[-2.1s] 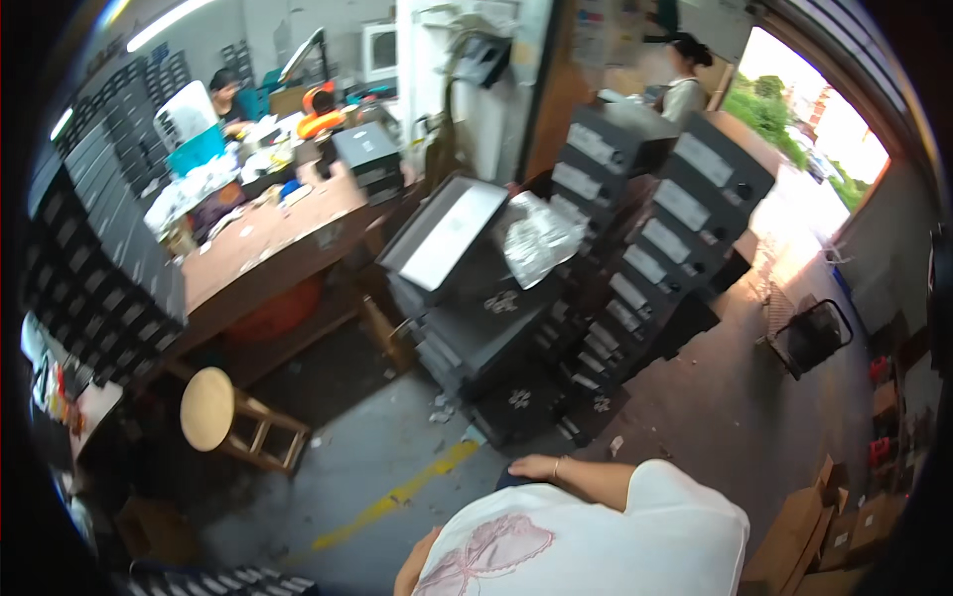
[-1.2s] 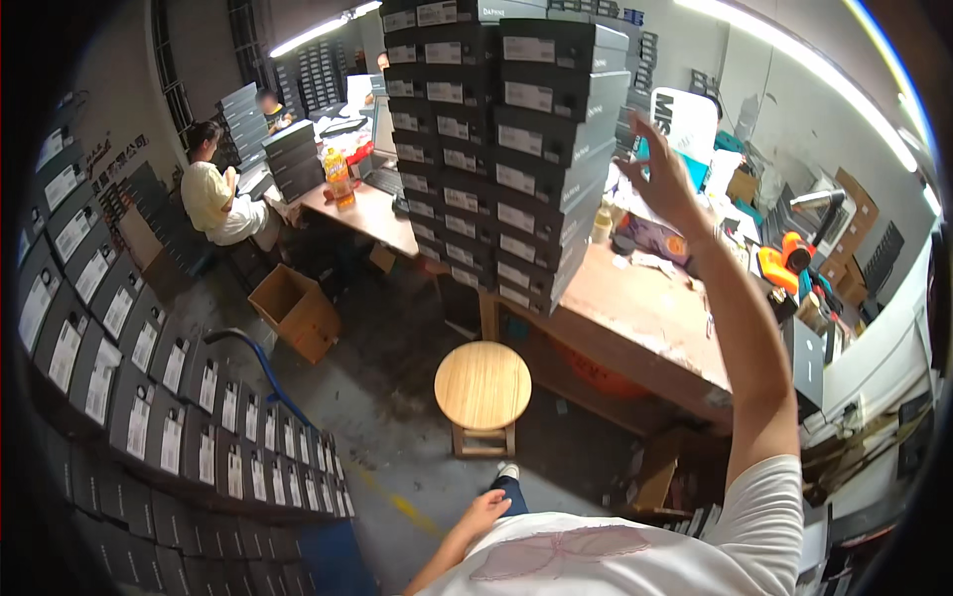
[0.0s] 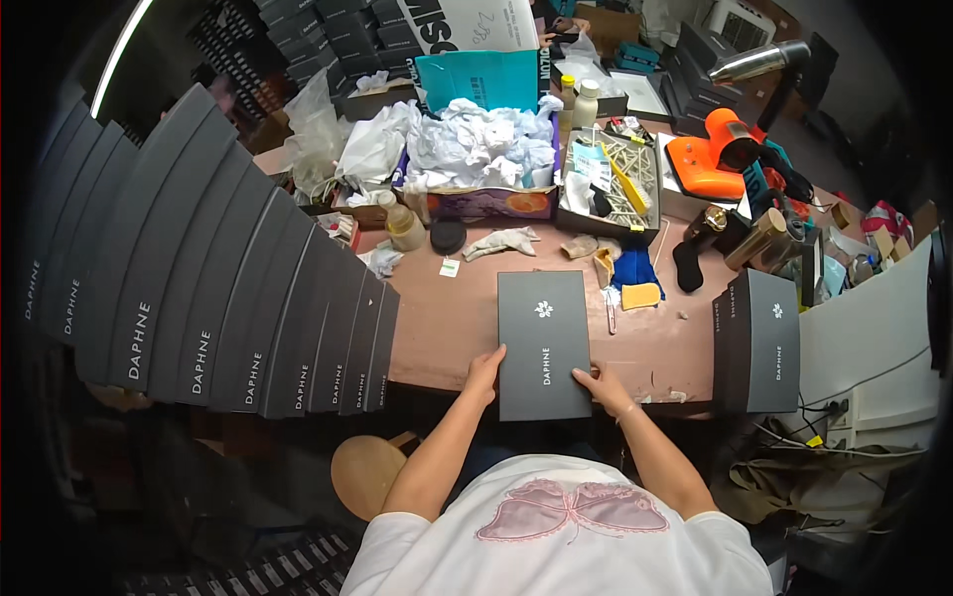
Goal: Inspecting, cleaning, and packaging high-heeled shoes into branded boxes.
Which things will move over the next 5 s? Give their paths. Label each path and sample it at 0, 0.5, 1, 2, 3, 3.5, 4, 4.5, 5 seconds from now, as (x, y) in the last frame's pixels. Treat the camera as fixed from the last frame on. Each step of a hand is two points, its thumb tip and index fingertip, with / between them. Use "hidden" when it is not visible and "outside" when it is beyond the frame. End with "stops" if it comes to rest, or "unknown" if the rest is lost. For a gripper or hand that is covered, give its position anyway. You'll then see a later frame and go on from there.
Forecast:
dark grey DAPHNE shoebox lid: (543, 344) (466, 304) (427, 283) stops
grey shoebox base with white interior: (543, 352) (549, 293) stops
silver high-heeled shoe: hidden hidden (564, 308) (517, 331) (487, 307) (482, 310) (487, 314) (479, 325) (484, 314)
white foam toe insert: hidden hidden hidden hidden (534, 260) (534, 260) (539, 263) (537, 282) (500, 301)
white tissue wrapping sheet: hidden (553, 314) (536, 305) (527, 245) (540, 243) stops
left hand: (501, 341)/(512, 352) (399, 315)/(408, 308) (546, 337)/(550, 320) (530, 257)/(538, 273) (458, 297)/(495, 307) (460, 275)/(486, 287) (465, 266)/(503, 278) (460, 306)/(486, 317) (461, 296)/(495, 300)
right hand: (573, 372)/(580, 366) (469, 399)/(470, 364) (538, 374)/(530, 364) (539, 319)/(523, 318) (539, 295)/(541, 272) (457, 302)/(476, 315) (550, 282)/(542, 265) (545, 314)/(549, 280) (517, 310)/(511, 294)

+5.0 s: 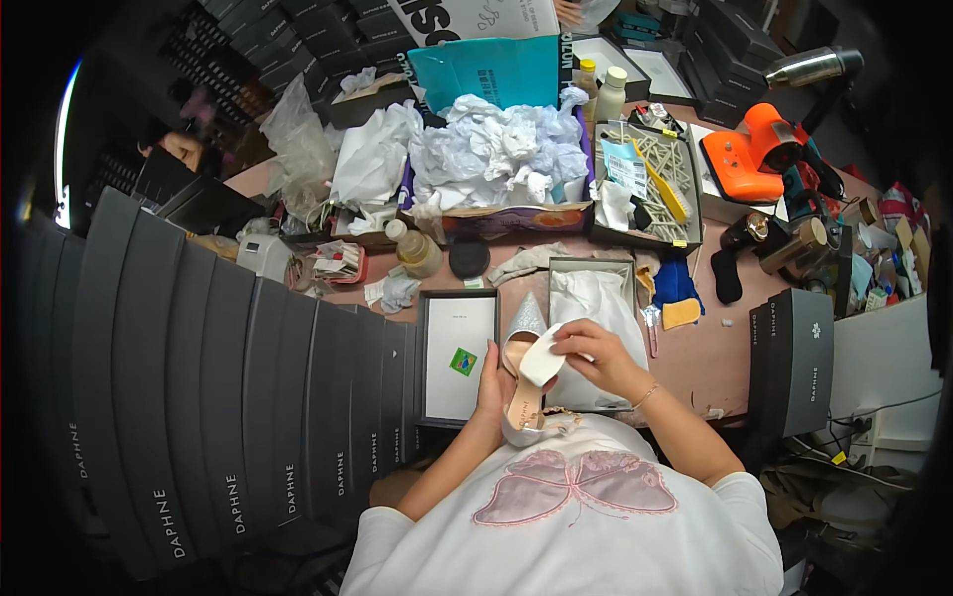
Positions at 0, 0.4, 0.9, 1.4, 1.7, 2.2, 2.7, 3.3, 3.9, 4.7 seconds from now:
silver high-heeled shoe: (524, 365) (526, 369) (531, 381) (497, 357) (496, 360) (529, 368) (686, 359) (680, 346) stops
silver high-heeled shoe: hidden hidden hidden hidden hidden hidden hidden (569, 323) (506, 330) (653, 380)
white foam toe insert: (543, 358) (532, 378) (530, 372) (499, 340) (495, 344) hidden hidden hidden hidden hidden
white tissue wrapping sheet: (594, 317) (594, 317) (594, 317) (586, 323) (563, 316) (563, 316) (562, 327) (453, 315) (434, 363) (434, 363)
white tissue shoe bag: hidden hidden hidden hidden hidden hidden (584, 351) (566, 317) (500, 323) (623, 277)
small white paper wad: hidden hidden hidden (613, 352) (610, 334) (529, 353) hidden hidden hidden hidden
left hand: (495, 344)/(532, 343) (513, 359)/(531, 360) (534, 382)/(536, 369) (499, 347)/(520, 346) (497, 352)/(515, 356) (507, 352)/(535, 356) (586, 349)/(568, 315) (508, 353)/(478, 316) (443, 296)/(475, 278) (560, 241)/(567, 220)
right hand: (563, 365)/(556, 350) (547, 399)/(541, 382) (549, 397)/(555, 377) (539, 389)/(533, 379) (604, 353)/(607, 338) (528, 379)/(544, 356) (682, 348)/(707, 300) (579, 378)/(582, 358) (626, 381)/(644, 338) (692, 400)/(676, 391)

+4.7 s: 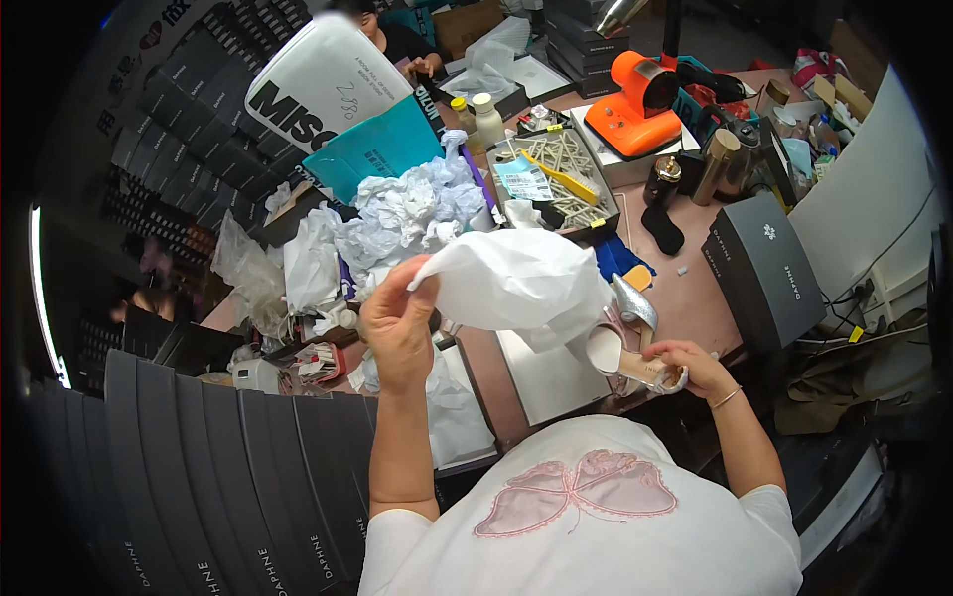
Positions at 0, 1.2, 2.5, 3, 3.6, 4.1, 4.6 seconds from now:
silver high-heeled shoe: (634, 313) (634, 313) (634, 313) (665, 333) (542, 342) (488, 351) (488, 351)
silver high-heeled shoe: (618, 358) (489, 371) (528, 352) (497, 368) (486, 369) (522, 397) (521, 398)
white tissue shoe bag: (514, 283) (425, 401) stops
left hand: (433, 280)/(433, 260) (471, 369)/(497, 370) (536, 368)/(502, 349) (516, 363)/(525, 369) (508, 385)/(537, 411) (476, 377)/(499, 372) (495, 371)/(523, 367)
right hand: (664, 359)/(646, 357) (544, 340)/(537, 317) (680, 319)/(688, 310) (650, 348)/(633, 360) (540, 394)/(532, 424) (522, 360)/(510, 336) (575, 268)/(579, 253)

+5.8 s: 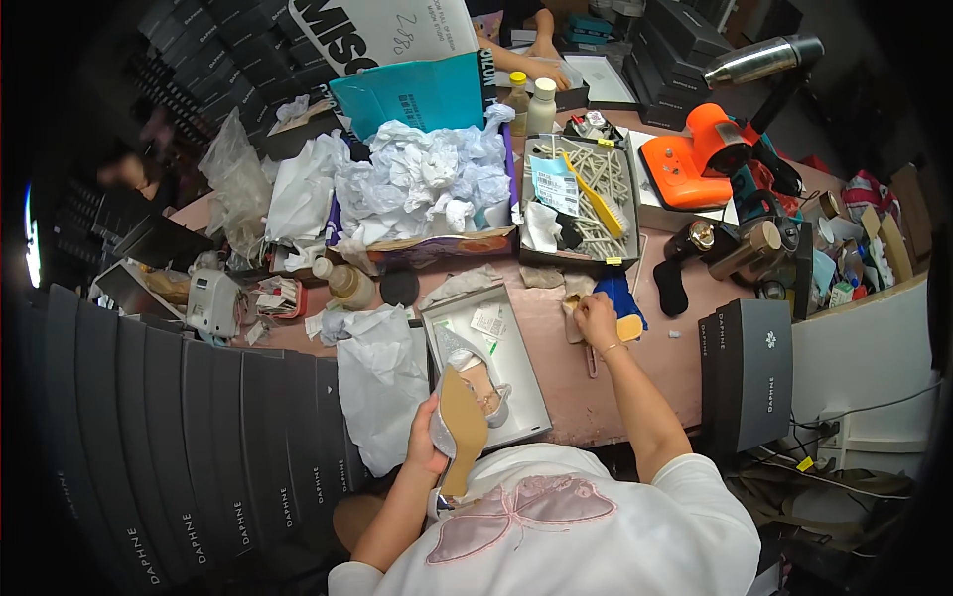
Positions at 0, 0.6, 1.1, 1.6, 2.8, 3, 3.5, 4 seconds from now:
silver high-heeled shoe: (459, 428) (450, 420) (462, 415) (462, 415) (462, 419) (453, 424) (434, 426) (414, 437)
beige stained cleaning rag: (576, 313) (567, 340) (553, 338) (518, 401) (509, 373) (486, 386) (429, 387) (325, 271)
small yellowish rubber cleaning scrap: (573, 304) (566, 316) (534, 349) (500, 381) (545, 328) stops
left hand: (433, 395)/(463, 390) (431, 379)/(467, 380) (438, 377)/(477, 373) (435, 376)/(481, 379) (432, 380)/(479, 373) (425, 387)/(471, 381) (396, 398)/(431, 386) (379, 420)/(415, 402)
right hand: (570, 312)/(579, 303) (583, 338)/(553, 321) (569, 340)/(546, 318) (516, 397)/(500, 394) (501, 382)/(498, 376) (500, 387)/(495, 369) (428, 396)/(419, 375) (334, 280)/(313, 267)

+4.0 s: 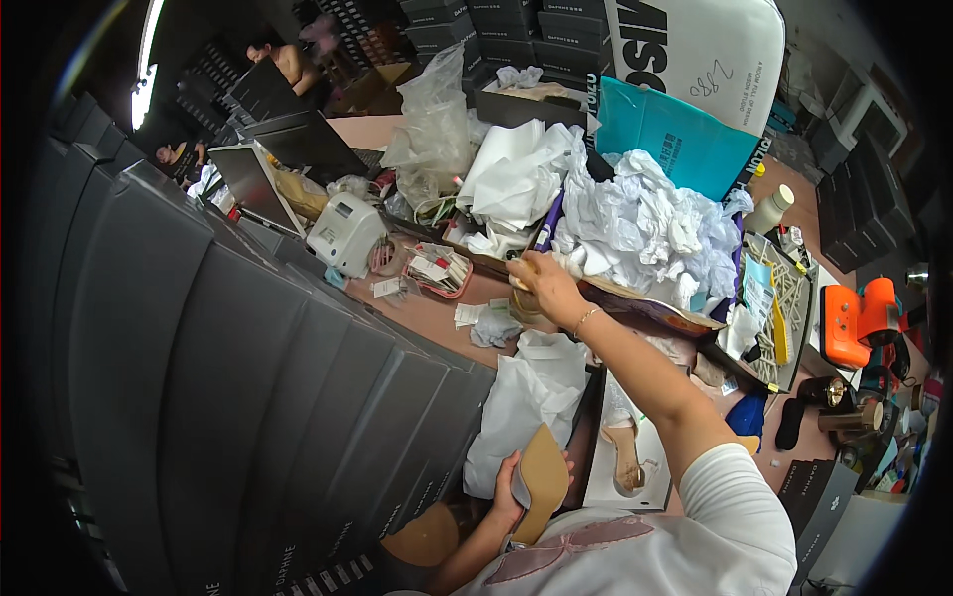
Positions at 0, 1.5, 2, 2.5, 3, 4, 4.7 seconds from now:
silver high-heeled shoe: (541, 480) (519, 473) (595, 489) (615, 491) (597, 504) (599, 502) (592, 496)
beige stained cleaning rag: (521, 274) (537, 284) (601, 497) hidden hidden hidden hidden
left hand: (515, 452)/(555, 446) (494, 444)/(531, 434) (586, 453)/(609, 447) (605, 458)/(627, 451) (592, 457)/(616, 454) (589, 459)/(619, 462) (576, 443)/(615, 454)
right hand: (526, 288)/(511, 264) (536, 301)/(526, 270) (600, 494)/(606, 488) (641, 454)/(642, 426) (598, 490)/(584, 465) (621, 470)/(615, 437) (600, 518)/(588, 498)

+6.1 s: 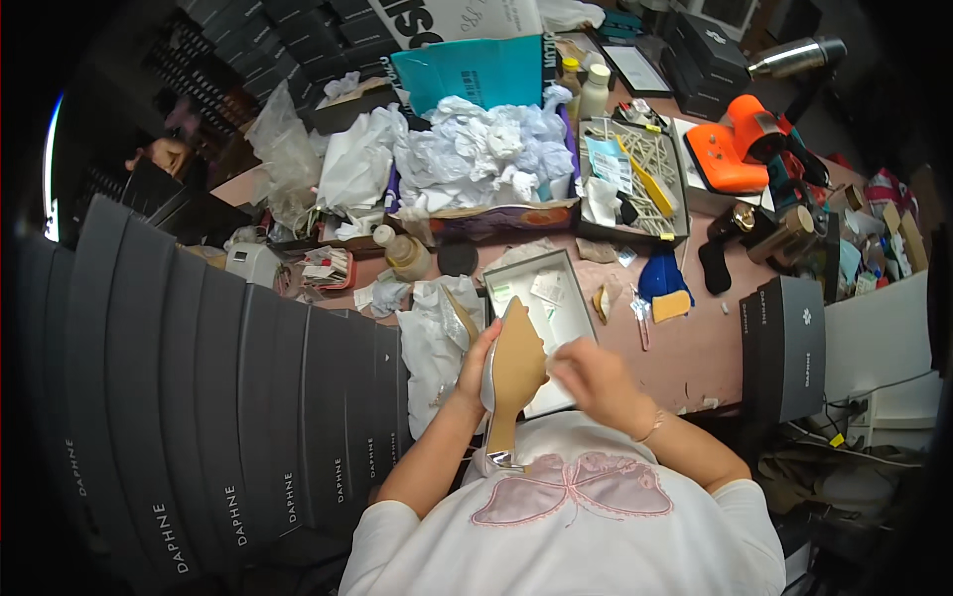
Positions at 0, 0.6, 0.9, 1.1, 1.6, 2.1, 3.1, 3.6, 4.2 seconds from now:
silver high-heeled shoe: (512, 372) (528, 382) (527, 387) (535, 378) (532, 380) (530, 356) (584, 337) (614, 338) (679, 357)
silver high-heeled shoe: (459, 325) (459, 325) (459, 325) (459, 325) (459, 325) (459, 325) (496, 342) (558, 339) (564, 310)
left hand: (494, 321)/(527, 312) (514, 343)/(546, 347) (513, 341)/(546, 345) (521, 335)/(553, 329) (517, 328)/(553, 325) (505, 307)/(543, 292) (480, 367)/(480, 351) (541, 365)/(545, 344) (553, 380)/(552, 343)
right hand: (552, 375)/(556, 367) (513, 386)/(490, 361) (520, 337)/(500, 308) (498, 396)/(492, 368) (542, 377)/(518, 350) (600, 292)/(613, 254) (594, 359)/(571, 352) (609, 364)/(595, 357) (592, 398)/(587, 362)

